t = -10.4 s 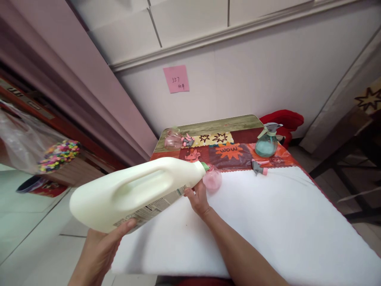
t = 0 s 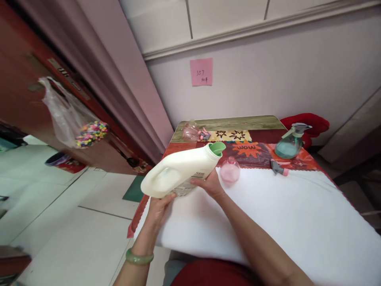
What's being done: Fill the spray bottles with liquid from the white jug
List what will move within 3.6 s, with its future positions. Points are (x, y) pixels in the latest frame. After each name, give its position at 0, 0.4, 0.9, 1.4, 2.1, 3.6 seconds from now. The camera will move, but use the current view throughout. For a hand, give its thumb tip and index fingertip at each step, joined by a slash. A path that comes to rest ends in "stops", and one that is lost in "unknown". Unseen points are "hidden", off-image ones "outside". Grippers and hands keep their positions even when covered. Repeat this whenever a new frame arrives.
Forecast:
white jug with green spout: (180, 172) (171, 159) (166, 159) stops
round pink spray bottle: (230, 170) (230, 170) (230, 170) (229, 168) (230, 168) (223, 177)
grey and pink spray head: (279, 168) (279, 168) (279, 168) (279, 168) (308, 122) (232, 149)
left hand: (177, 192)/(169, 178) (174, 187)/(171, 185) (195, 202)/(192, 192) (234, 181)/(215, 162) (238, 178)/(223, 164) (204, 171)/(226, 173)
right hand: (190, 181)/(197, 160) (167, 169)/(180, 149) (173, 175)/(185, 150) (285, 168)/(283, 163) (303, 135)/(302, 135) (232, 160)/(230, 156)

